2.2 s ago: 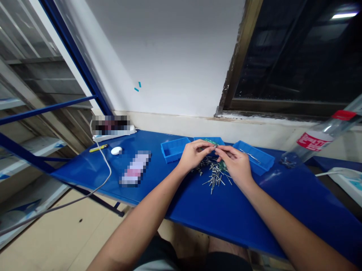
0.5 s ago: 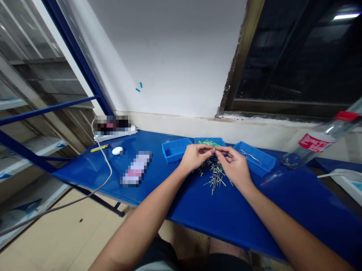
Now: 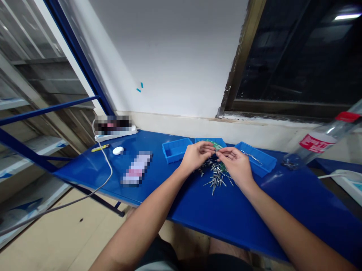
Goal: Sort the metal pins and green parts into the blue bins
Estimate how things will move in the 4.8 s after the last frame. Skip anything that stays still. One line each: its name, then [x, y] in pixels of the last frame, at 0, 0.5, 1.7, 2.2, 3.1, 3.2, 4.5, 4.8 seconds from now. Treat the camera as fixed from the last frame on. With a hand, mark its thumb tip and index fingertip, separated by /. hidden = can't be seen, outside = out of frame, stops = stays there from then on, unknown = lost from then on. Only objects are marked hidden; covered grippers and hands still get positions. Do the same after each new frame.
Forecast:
small metal bolt with nut: [215, 151] [213, 149] hidden [187, 147] stops
left hand: [213, 154]/[215, 147] [212, 152]/[215, 143] [207, 152]/[212, 155] [216, 153]/[218, 157] [217, 153]/[210, 147] [216, 151]/[209, 145] [217, 155]/[216, 146] [217, 155]/[217, 148]
right hand: [216, 153]/[221, 152] [217, 154]/[219, 147] [215, 163]/[212, 163] [220, 154]/[219, 152] [218, 152]/[216, 154] [215, 154]/[212, 157] [217, 154]/[215, 153] [220, 151]/[217, 151]

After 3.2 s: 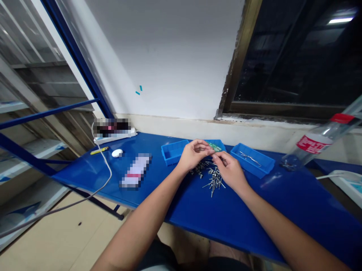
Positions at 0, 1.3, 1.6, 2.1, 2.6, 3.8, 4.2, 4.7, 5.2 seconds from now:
small metal bolt with nut: [214, 154] [215, 154] [218, 152] [226, 156] [222, 153] [217, 155] stops
left hand: [215, 153]/[208, 147] [216, 157]/[214, 148] [216, 157]/[215, 150] [222, 184]/[225, 165] [217, 172]/[221, 172] [219, 157]/[217, 155] [212, 160]/[216, 157] [215, 156]/[215, 155] [212, 160]/[214, 153]
right hand: [214, 156]/[211, 159] [216, 156]/[214, 154] [218, 153]/[216, 153] [238, 147]/[232, 148] [225, 150]/[221, 152] [218, 158]/[217, 154] [217, 156]/[217, 154] stops

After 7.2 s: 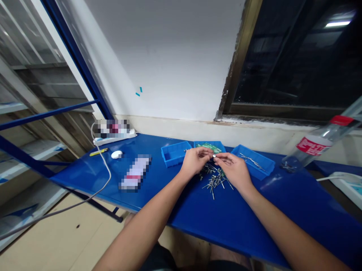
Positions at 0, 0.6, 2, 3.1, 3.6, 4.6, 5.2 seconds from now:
small metal bolt with nut: [214, 156] [217, 155] [179, 151] stops
left hand: [212, 157]/[213, 154] [216, 157]/[217, 152] [207, 157]/[214, 158] [213, 158]/[214, 156] [212, 161]/[214, 153] [212, 161]/[214, 158] [215, 156]/[214, 162]
right hand: [215, 158]/[216, 157] [217, 156]/[220, 155] [214, 167]/[210, 166] [216, 159]/[216, 156] stops

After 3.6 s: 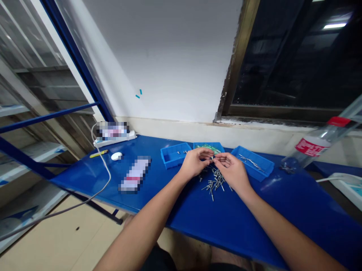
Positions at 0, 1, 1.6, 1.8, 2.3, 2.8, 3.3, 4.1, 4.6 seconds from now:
small metal bolt with nut: [213, 157] [213, 159] [213, 158] [213, 158] [213, 159] [213, 156] [210, 154] [192, 147] hidden
left hand: [212, 162]/[214, 155] [211, 163]/[213, 160] [214, 158]/[213, 163] [214, 161]/[215, 160] [209, 162]/[213, 155] [212, 158]/[214, 159] [210, 155]/[209, 153] [194, 146]/[195, 146] [188, 149]/[184, 149]
right hand: [214, 160]/[216, 158] [215, 160]/[215, 158] [215, 161]/[214, 159] [214, 161]/[213, 159] [213, 160]/[215, 158] [215, 159]/[216, 154] [214, 160]/[213, 152] [215, 159]/[214, 154] [208, 170]/[206, 169]

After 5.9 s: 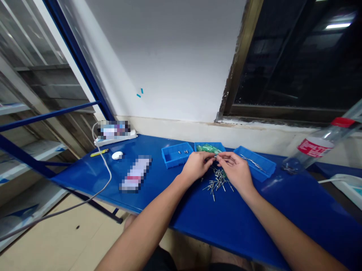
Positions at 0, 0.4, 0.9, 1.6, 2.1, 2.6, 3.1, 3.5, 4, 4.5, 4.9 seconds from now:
small metal bolt with nut: [215, 157] [216, 157] [215, 158] [215, 158] [214, 159] [216, 159] [214, 159] [215, 156] [213, 153] [208, 151] [192, 153]
left hand: [214, 160]/[217, 157] [214, 160]/[218, 152] [214, 162]/[216, 159] [217, 157]/[215, 161] [210, 162]/[215, 158] [217, 161]/[216, 161] [212, 162]/[214, 158] [215, 160]/[213, 152] [214, 157]/[213, 151] [208, 153]/[210, 148] [189, 148]/[190, 151]
right hand: [218, 157]/[219, 156] [217, 160]/[217, 155] [217, 159]/[216, 158] [216, 160]/[215, 158] [215, 161]/[216, 158] [216, 162]/[216, 159] [215, 160]/[217, 159] [217, 158]/[220, 156] [217, 158]/[218, 156] [218, 158]/[218, 155] [212, 168]/[208, 166]

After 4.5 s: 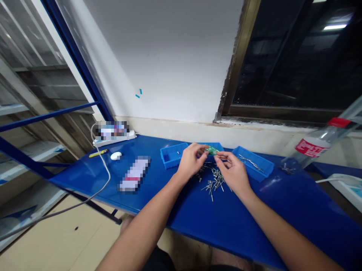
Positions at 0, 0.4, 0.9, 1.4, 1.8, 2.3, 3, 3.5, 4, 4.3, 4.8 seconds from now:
small metal bolt with nut: [206, 151] [191, 153] [174, 155] stops
small metal bolt: hidden hidden hidden [215, 157] [215, 159] [215, 160] [216, 161] [217, 162] [217, 160] [218, 161] [228, 163]
left hand: [207, 153]/[209, 149] [188, 149]/[189, 152] [205, 156]/[211, 158] [212, 157]/[216, 154] [213, 159]/[215, 147] [216, 162]/[217, 151] [216, 160]/[211, 143] [221, 162]/[219, 161] [218, 159]/[220, 158] [221, 163]/[223, 160] [222, 181]/[224, 169]
right hand: [217, 158]/[216, 155] [211, 168]/[207, 166] [214, 169]/[210, 170] [219, 159]/[217, 156] [219, 165]/[214, 154] [218, 165]/[215, 162] [218, 163]/[217, 165] [215, 165]/[216, 163] [216, 164]/[212, 161] [216, 165]/[214, 164] [238, 153]/[229, 156]

